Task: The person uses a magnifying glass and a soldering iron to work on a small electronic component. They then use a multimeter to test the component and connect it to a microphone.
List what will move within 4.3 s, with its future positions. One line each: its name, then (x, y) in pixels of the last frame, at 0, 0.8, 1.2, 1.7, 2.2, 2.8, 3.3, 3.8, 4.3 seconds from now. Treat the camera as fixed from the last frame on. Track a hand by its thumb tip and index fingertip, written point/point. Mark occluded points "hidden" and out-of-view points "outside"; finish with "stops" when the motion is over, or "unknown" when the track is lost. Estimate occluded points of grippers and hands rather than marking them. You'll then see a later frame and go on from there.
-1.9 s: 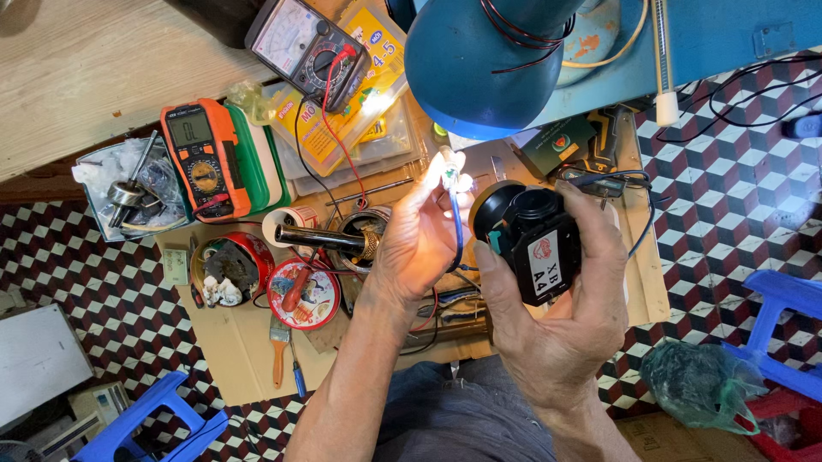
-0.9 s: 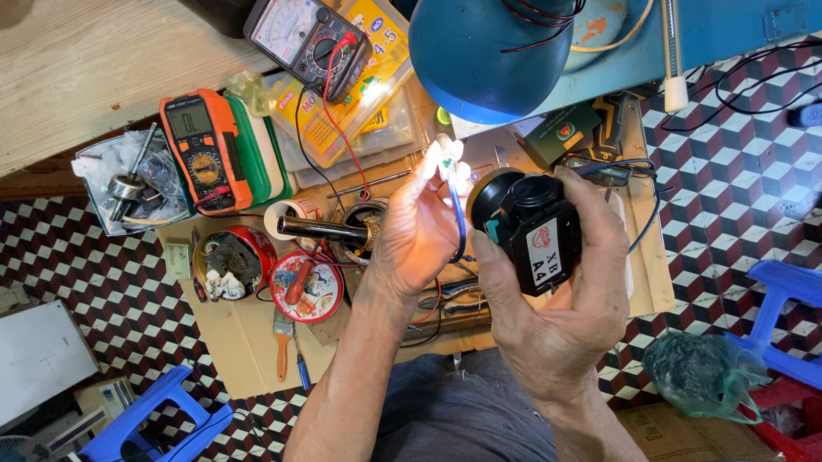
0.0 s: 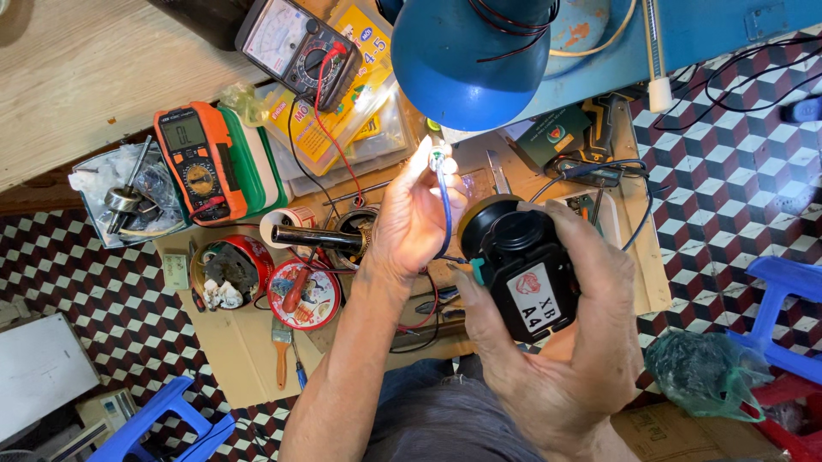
black headlamp with white label: (520, 267) (535, 257) (539, 251) (542, 235) (538, 229) (542, 209) (538, 203) (530, 189) (531, 188)
dark blue cable with metal connectors: (437, 159) (432, 159) (432, 157) (435, 155) (444, 152) (431, 147) (459, 144) stops
left hand: (421, 148)/(440, 149) (418, 143)/(439, 147) (418, 145)/(441, 150) (419, 155)/(439, 151) (428, 154)/(447, 146) (432, 161)/(441, 141) (456, 154)/(463, 134) (470, 162)/(470, 132) (470, 156)/(467, 129)
right hand: (463, 271)/(566, 210) (482, 269)/(592, 204) (486, 265)/(592, 200) (493, 245)/(584, 180) (489, 239)/(571, 181) (513, 213)/(569, 164) (501, 208)/(565, 162) (491, 193)/(559, 136) (492, 196)/(558, 142)

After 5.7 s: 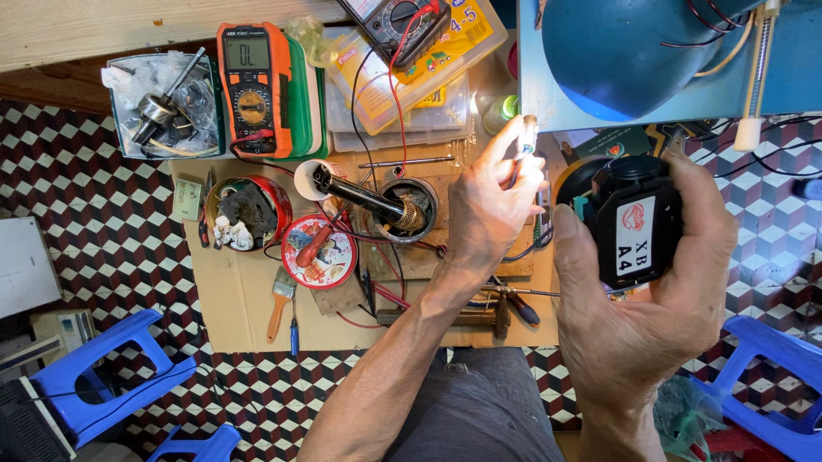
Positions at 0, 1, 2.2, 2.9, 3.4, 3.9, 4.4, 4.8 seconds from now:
black headlamp with white label: (624, 218) (629, 210) (644, 213) (646, 210) (642, 210) (645, 208) stops
dark blue cable with metal connectors: (527, 141) (525, 146) (530, 146) (537, 145) (532, 144) (538, 144) (544, 145) (536, 136)
left hand: (538, 160)/(524, 114) (531, 161)/(516, 120) (545, 165)/(535, 119) (551, 164)/(540, 119) (544, 163)/(537, 120) (549, 162)/(544, 121) (529, 161)/(546, 127) (529, 158)/(523, 116)
right hand: (567, 225)/(661, 190) (575, 229)/(669, 186) (582, 233)/(688, 187) (577, 232)/(685, 187) (580, 230)/(681, 186) (581, 232)/(687, 186) (586, 231)/(690, 185) (587, 230)/(693, 183)

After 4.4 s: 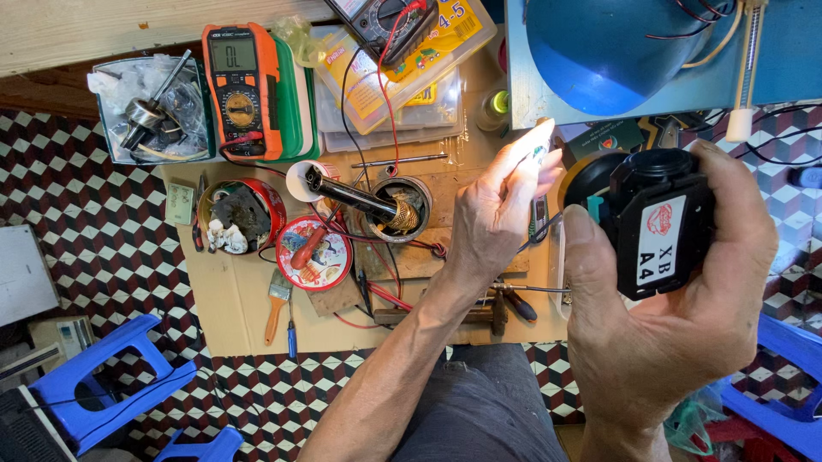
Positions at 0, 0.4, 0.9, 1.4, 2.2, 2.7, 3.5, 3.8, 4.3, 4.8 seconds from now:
black headlamp with white label: (645, 218) (648, 215) (645, 207) (640, 206) (616, 198) (614, 197) (696, 223) (682, 235) outside (795, 11)
dark blue cable with metal connectors: (539, 146) (532, 137) (523, 137) (519, 143) (517, 151) (516, 151) (432, 165) (420, 210) (456, 222) (500, 227)
left hand: (525, 163)/(541, 127) (524, 160)/(519, 116) (515, 151)/(513, 121) (514, 156)/(504, 123) (514, 163)/(513, 132) (517, 165)/(512, 130) (425, 174)/(428, 139) (414, 224)/(419, 185) (472, 226)/(457, 183) (502, 250)/(497, 235)
right hand: (582, 239)/(688, 194) (583, 237)/(691, 193) (576, 233)/(681, 186) (577, 236)/(675, 185) (553, 212)/(643, 162) (551, 211)/(637, 169) (678, 217)/(754, 194) (685, 235)/(732, 224) (779, 8)/outside outside

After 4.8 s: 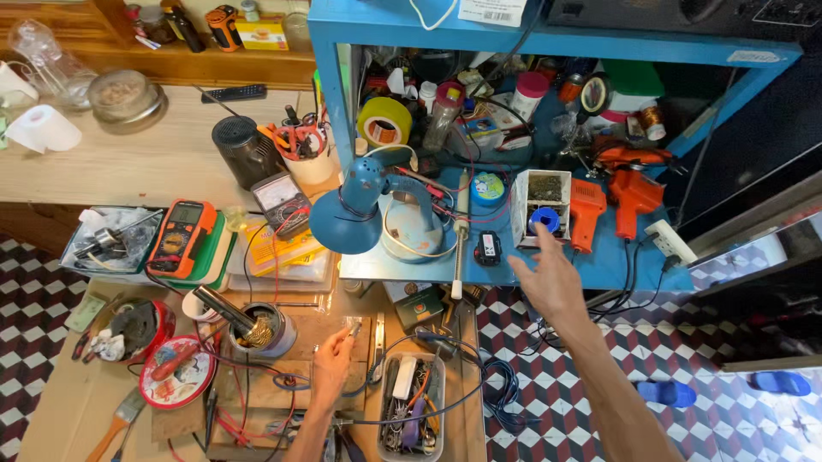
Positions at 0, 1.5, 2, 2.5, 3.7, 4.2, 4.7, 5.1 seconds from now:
gooseneck magnifying glass with pink and white base: hidden hidden (660, 288) (399, 455) (337, 379) (317, 355) (341, 388) (346, 397)
purple-handled screwdriver: (412, 422) (412, 422) hidden hidden outside outside hidden hidden
left hand: (347, 345)/(350, 339) (550, 311)/(544, 298) (518, 422)/(522, 353) outside (282, 334)/(289, 336) (222, 324)/(236, 322) (252, 344)/(268, 343) (264, 355)/(282, 353)

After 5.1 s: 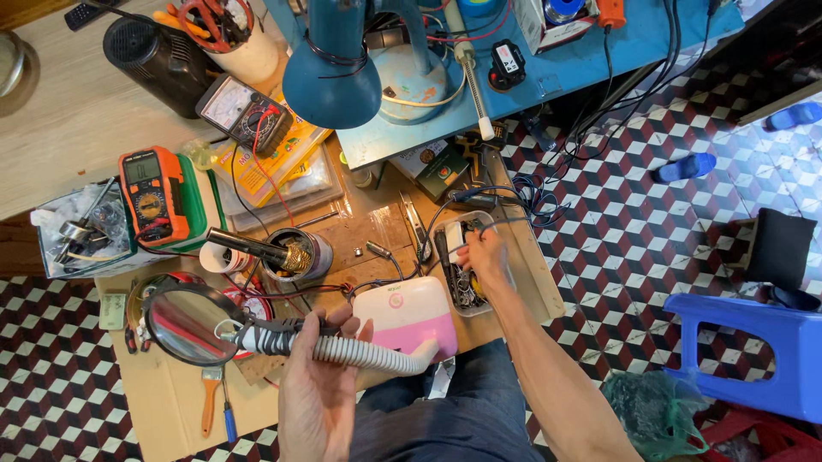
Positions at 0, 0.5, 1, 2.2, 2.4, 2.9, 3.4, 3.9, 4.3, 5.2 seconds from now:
black headlamp with white label: (506, 64) (506, 64) (506, 64) (506, 64) (506, 64) (506, 64) (506, 64) (506, 64) (533, 60) (443, 334)
dark blue cable with metal connectors: (378, 250) (378, 250) (378, 250) (378, 250) (378, 250) (390, 221) (400, 199) (325, 197) (351, 193) (382, 246)
gooseneck magnifying glass with pink and white base: (403, 321) (418, 328) (485, 262) (461, 258) stops
left hand: (305, 322)/(322, 310) (318, 313)/(340, 307) (430, 241)/(451, 235) (418, 273)/(419, 257) (383, 273)/(395, 277) (403, 217)/(410, 216) (411, 195)/(417, 202) (328, 213)/(336, 205) (347, 187)/(371, 198) (381, 226)/(387, 215)
right hand: (467, 231)/(467, 238) (476, 211)/(482, 224) (528, 270)/(522, 261) (544, 251)/(548, 244) (559, 233)/(554, 232) (519, 209)/(512, 211) (502, 186)/(495, 192) (512, 133)/(511, 135) (513, 68)/(539, 49) (444, 330)/(447, 319)

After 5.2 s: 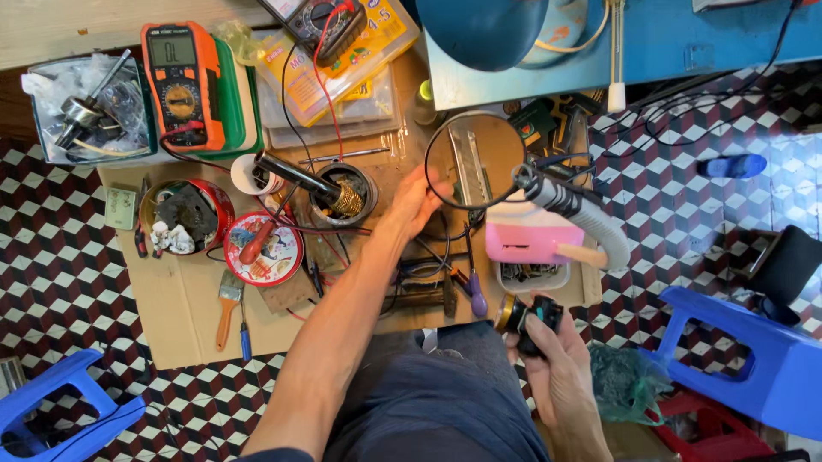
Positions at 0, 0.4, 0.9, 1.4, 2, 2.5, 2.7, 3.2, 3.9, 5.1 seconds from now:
black headlamp with white label: (530, 321) (514, 310) (514, 307) (512, 272) (497, 275) (480, 285) stops
dark blue cable with metal connectors: (434, 193) (439, 192) (422, 193) (437, 181) (454, 175) (449, 182) (452, 183) (445, 182) (447, 192) (453, 190)
left hand: (436, 170)/(441, 156) (421, 195)/(426, 191) (433, 190)/(425, 199) (421, 173)/(444, 164) (439, 160)/(465, 162) (430, 162)/(458, 171) (432, 166)/(460, 173) (429, 166)/(450, 173) (433, 169)/(446, 177) (443, 181)/(457, 183)
right hand: (537, 320)/(531, 303) (512, 308)/(517, 292) (493, 313)/(529, 287) (488, 289)/(535, 252) (472, 290)/(524, 249) (456, 298)/(513, 254) (455, 299)/(510, 255) (455, 298)/(510, 256) (455, 296)/(511, 256) (457, 299)/(506, 263)

